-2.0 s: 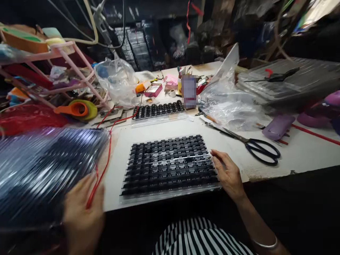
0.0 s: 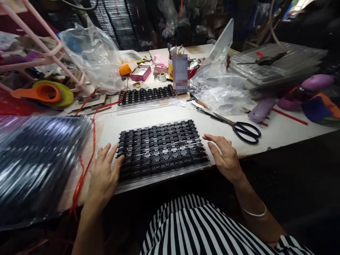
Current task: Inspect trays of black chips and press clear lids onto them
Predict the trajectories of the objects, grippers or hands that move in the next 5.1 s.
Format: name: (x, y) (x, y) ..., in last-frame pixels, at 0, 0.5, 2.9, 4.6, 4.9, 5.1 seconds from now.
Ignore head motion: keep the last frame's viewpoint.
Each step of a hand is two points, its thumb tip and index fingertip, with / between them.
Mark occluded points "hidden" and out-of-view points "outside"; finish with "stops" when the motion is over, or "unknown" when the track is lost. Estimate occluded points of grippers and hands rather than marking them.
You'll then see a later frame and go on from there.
clear plastic tray of black chips: (160, 149) (160, 151) (161, 160) (170, 160) (164, 157) (158, 159)
left hand: (122, 157)/(119, 145) (109, 176)/(108, 167) (110, 162)/(113, 152) (115, 161)/(117, 149) (114, 164)/(113, 151) (113, 167)/(112, 151)
right hand: (209, 145)/(202, 136) (210, 151)/(206, 143) (202, 131)/(193, 129) unknown

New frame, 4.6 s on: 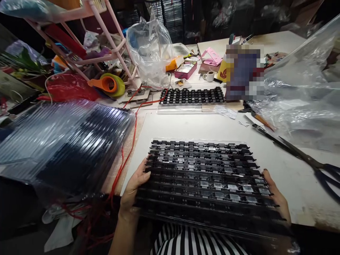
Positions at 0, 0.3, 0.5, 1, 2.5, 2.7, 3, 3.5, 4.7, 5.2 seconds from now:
clear plastic tray of black chips: (204, 180) (202, 178) (195, 176) (196, 171) (199, 172) (199, 172) (198, 169) (191, 168) (200, 164) (202, 166)

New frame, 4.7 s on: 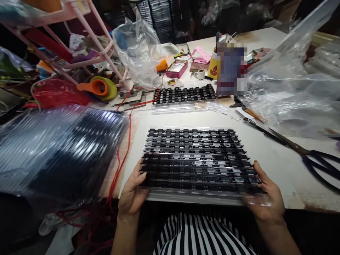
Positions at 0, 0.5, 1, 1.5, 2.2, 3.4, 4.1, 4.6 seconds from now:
clear plastic tray of black chips: (195, 160) (197, 162) (195, 160) (196, 161) (191, 158) (188, 153) (194, 155) (194, 155)
right hand: (248, 165)/(246, 159) (252, 169)/(245, 159) (249, 167)/(247, 158) (249, 168)/(244, 157) (248, 164)/(244, 158) (248, 163)/(245, 152) (252, 168)/(245, 155) (255, 168)/(247, 155)

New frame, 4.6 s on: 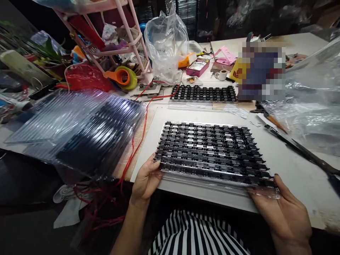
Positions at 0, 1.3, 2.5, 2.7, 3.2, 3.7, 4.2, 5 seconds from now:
clear plastic tray of black chips: (208, 152) (204, 148) (207, 148) (207, 147) (206, 147) (203, 145) (206, 144) (207, 144)
left hand: (160, 161)/(161, 144) (160, 156)/(157, 141) (152, 157)/(157, 148) (150, 158)/(154, 154) (151, 158)/(156, 161) (149, 158)/(154, 148) (152, 152)/(157, 143) (153, 154)/(157, 144)
right hand: (272, 177)/(265, 162) (270, 169)/(265, 159) (270, 172)/(262, 160) (270, 174)/(263, 160) (269, 173)/(262, 161) (267, 170)/(267, 162) (274, 175)/(264, 162) (276, 175)/(269, 161)

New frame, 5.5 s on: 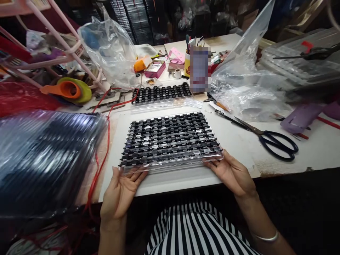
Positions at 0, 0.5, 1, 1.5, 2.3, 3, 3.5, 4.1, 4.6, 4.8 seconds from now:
clear plastic tray of black chips: (169, 140) (169, 139) (169, 139) (168, 139) (166, 141) (175, 149) (167, 157) (166, 163) (167, 157) (167, 155)
left hand: (118, 168)/(128, 161) (119, 167)/(126, 164) (116, 167)/(125, 166) (115, 167)/(126, 161) (108, 165)/(123, 153) (118, 164)/(125, 153) (139, 187)/(134, 173) (159, 133)/(158, 124) (105, 160)/(108, 152) (116, 159)/(117, 151)
right hand: (222, 149)/(216, 141) (222, 151)/(214, 149) (226, 147)/(215, 151) (228, 149)/(218, 153) (233, 149)/(218, 156) (215, 184)/(204, 197) (219, 155)/(211, 151) outside/(139, 223) (231, 156)/(223, 149) (221, 150)/(215, 142)

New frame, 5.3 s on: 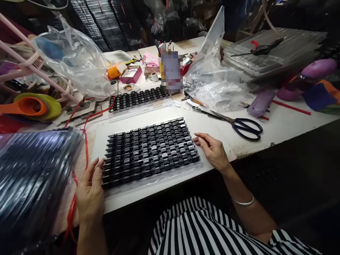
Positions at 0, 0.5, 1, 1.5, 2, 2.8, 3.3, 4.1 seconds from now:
left hand: (101, 167)/(99, 158) (97, 168)/(97, 160) (90, 179)/(93, 169) (91, 178)/(92, 169) (103, 143)/(103, 140) (89, 145)/(92, 140) (83, 146)/(86, 139) (98, 143)/(97, 138)
right hand: (199, 139)/(194, 134) (198, 139)/(193, 135) (196, 142)/(193, 136) (197, 141)/(193, 135) (181, 121)/(178, 114) (185, 114)/(182, 114) (186, 112)/(184, 111) (182, 118)/(181, 115)

